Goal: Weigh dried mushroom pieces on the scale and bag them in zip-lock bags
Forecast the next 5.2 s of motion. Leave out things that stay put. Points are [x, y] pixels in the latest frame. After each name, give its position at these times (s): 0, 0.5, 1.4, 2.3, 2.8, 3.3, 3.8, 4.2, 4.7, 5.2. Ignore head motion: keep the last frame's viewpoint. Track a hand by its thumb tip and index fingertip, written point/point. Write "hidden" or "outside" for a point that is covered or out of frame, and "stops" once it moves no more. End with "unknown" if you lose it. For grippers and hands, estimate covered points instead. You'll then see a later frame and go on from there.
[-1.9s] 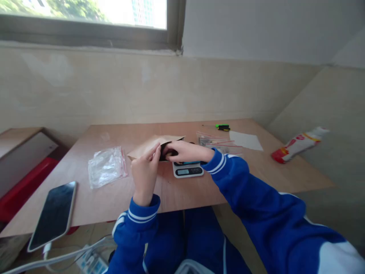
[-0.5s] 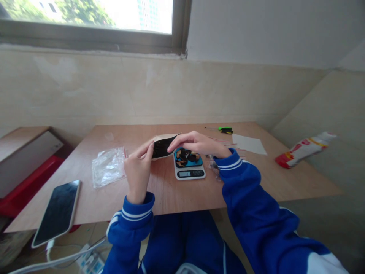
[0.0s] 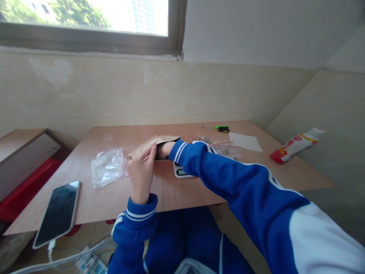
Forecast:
brown paper pouch with red label: [151, 145] [150, 147] [158, 144] [158, 143] [153, 132] stops
clear zip-lock bag with red seal: hidden hidden hidden hidden hidden hidden [113, 155] [177, 158] [170, 151] [170, 153]
left hand: [155, 148]/[156, 144] [157, 149]/[158, 145] [154, 153]/[156, 143] [146, 147]/[146, 147] [136, 137]/[135, 134] unknown

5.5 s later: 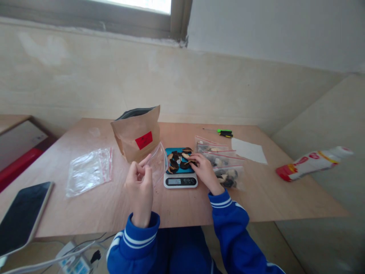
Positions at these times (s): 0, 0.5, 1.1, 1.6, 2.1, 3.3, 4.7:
clear zip-lock bag with red seal: [155, 164] [159, 166] [155, 168] [155, 169] [151, 170] [154, 172] [155, 172]
pile of dried mushroom pieces: [179, 161] [178, 162] [178, 161] [173, 161] [171, 163] [154, 165] [149, 173]
left hand: [149, 166]/[144, 178] [154, 164]/[150, 177] [147, 165]/[143, 179] [148, 167]/[144, 180] [142, 168]/[140, 181] [148, 165]/[146, 177] [144, 166]/[141, 179]
right hand: [191, 162]/[187, 160] [176, 155]/[171, 148] [183, 167]/[178, 157] [185, 157]/[179, 151] [167, 167]/[167, 152] [166, 159]/[160, 152] [175, 154]/[174, 141]

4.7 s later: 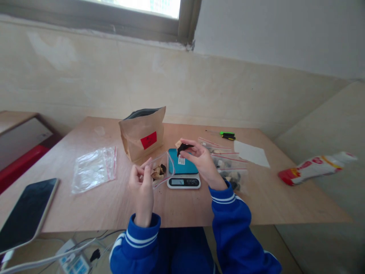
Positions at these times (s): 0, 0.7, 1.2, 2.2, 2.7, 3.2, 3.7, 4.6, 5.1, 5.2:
clear zip-lock bag with red seal: [160, 171] [162, 185] [176, 185] [179, 191] [174, 193] [181, 193] [181, 197] [177, 202] [179, 201] [180, 201]
pile of dried mushroom pieces: [159, 172] [162, 187] [175, 190] [178, 194] [172, 199] [181, 198] [181, 201] [177, 205] [179, 204] [181, 204]
left hand: [149, 165]/[146, 178] [151, 165]/[143, 175] [154, 174]/[159, 169] [154, 184]/[156, 184] [146, 181]/[147, 187] [163, 182]/[161, 184] [164, 183]/[163, 185] [166, 195]/[166, 195] [169, 196]/[170, 196] [171, 196]/[172, 196]
right hand: [179, 155]/[179, 142] [180, 176]/[173, 169] [202, 173]/[198, 172] [209, 178]/[203, 177] [202, 180]/[196, 180] [203, 184]/[200, 183] [195, 187]/[194, 184] [191, 192]/[190, 192] [192, 192]/[191, 195] [194, 190]/[192, 195]

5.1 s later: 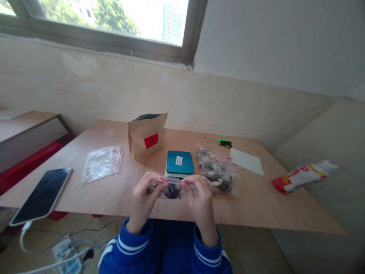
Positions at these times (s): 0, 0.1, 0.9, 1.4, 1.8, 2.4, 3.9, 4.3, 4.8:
clear zip-lock bag with red seal: [172, 189] [173, 189] [178, 192] [178, 194] [177, 194] [176, 196] [162, 194] [195, 183] [218, 173]
pile of dried mushroom pieces: [172, 191] [173, 191] [179, 195] [178, 198] [177, 197] [176, 199] [159, 198] [196, 187] [218, 177]
left hand: [164, 184]/[165, 184] [166, 184]/[167, 185] [174, 186]/[176, 186] [175, 188]/[176, 186] [173, 188]/[173, 186] [166, 186]/[171, 189] [141, 177]/[143, 181] [157, 172]/[168, 173] [146, 170]/[155, 173]
right hand: [183, 182]/[183, 185] [185, 181]/[184, 186] [185, 184]/[183, 188] [182, 185]/[180, 187] [180, 185]/[179, 187] [178, 187]/[179, 192] [190, 192]/[185, 189] [215, 174]/[211, 175] [232, 167]/[247, 164]

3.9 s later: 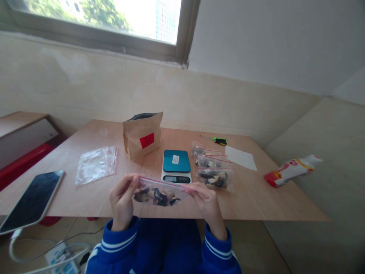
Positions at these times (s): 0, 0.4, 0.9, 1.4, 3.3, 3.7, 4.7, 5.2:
brown paper pouch with red label: [143, 136] [143, 136] [143, 136] [143, 136] [149, 155] [147, 153] [146, 145] [146, 146]
clear zip-lock bag with red seal: [160, 193] [192, 181] [214, 171] [211, 167] [208, 165] stops
pile of dried mushroom pieces: [157, 197] [193, 185] [214, 175] [209, 170] [206, 166] stops
small handful of dried mushroom pieces: hidden hidden hidden hidden hidden [158, 162] [184, 155] [181, 158]
left hand: [137, 177]/[140, 181] [154, 171]/[165, 172] [143, 170]/[151, 172] [115, 121]/[110, 112] [152, 171]/[153, 163] [150, 160]/[152, 155] [136, 140]/[138, 140] [135, 141]/[137, 141]
right hand: [187, 190]/[182, 187] [211, 171]/[208, 173] [227, 164]/[241, 161] [210, 165]/[217, 157] [153, 164]/[144, 160] [163, 168]/[155, 168] [184, 154]/[181, 155] [184, 155]/[182, 154]

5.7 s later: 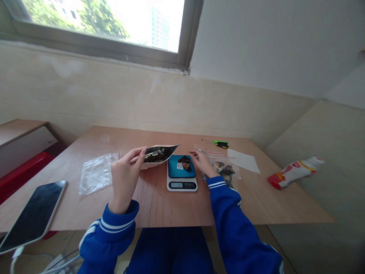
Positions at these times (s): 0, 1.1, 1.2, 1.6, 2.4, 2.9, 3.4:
brown paper pouch with red label: [156, 155] [154, 161] [154, 160] [153, 160] [149, 152] [152, 154] [152, 155]
small handful of dried mushroom pieces: hidden hidden hidden [162, 169] [178, 168] stops
left hand: [145, 151]/[147, 150] [160, 167]/[161, 160] [160, 167]/[161, 160] [153, 162]/[154, 158] [136, 151]/[137, 149] [140, 153]/[141, 152] [140, 154]/[141, 153]

